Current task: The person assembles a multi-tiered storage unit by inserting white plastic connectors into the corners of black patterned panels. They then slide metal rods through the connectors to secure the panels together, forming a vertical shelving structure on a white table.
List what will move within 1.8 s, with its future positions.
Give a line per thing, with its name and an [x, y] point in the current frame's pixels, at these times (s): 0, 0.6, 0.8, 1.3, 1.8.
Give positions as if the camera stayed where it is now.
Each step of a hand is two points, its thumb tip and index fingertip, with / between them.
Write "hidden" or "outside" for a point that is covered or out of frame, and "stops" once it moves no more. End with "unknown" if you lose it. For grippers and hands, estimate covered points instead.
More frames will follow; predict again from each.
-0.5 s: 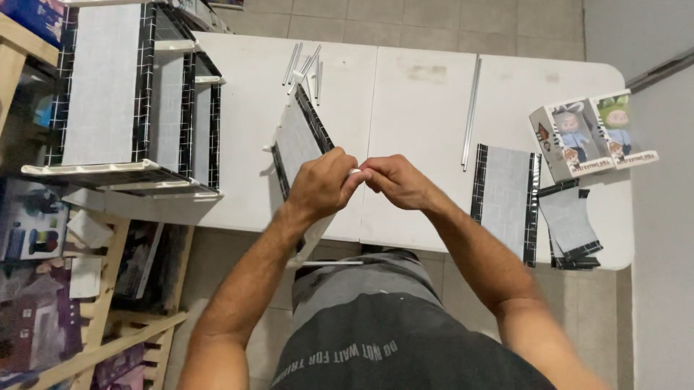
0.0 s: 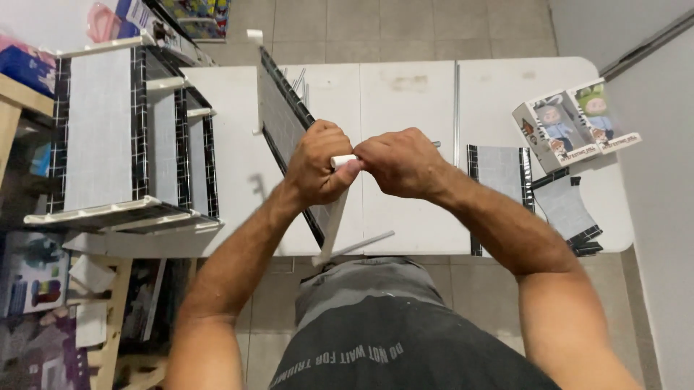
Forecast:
black-edged fabric shelf panel with white connectors and attached rod: [304, 154] [284, 173] [280, 167] [304, 166] [310, 152]
short metal rod: [398, 152] [380, 145] [371, 137] [381, 108] [407, 199]
left hand: [360, 163]/[341, 171] [334, 150]/[322, 165] [331, 148]/[319, 163] [309, 106]/[310, 135] [309, 117]/[309, 144]
right hand: [355, 159]/[369, 161] [336, 150]/[348, 148] [333, 146]/[338, 146] [367, 104]/[371, 111] [398, 184]/[401, 187]

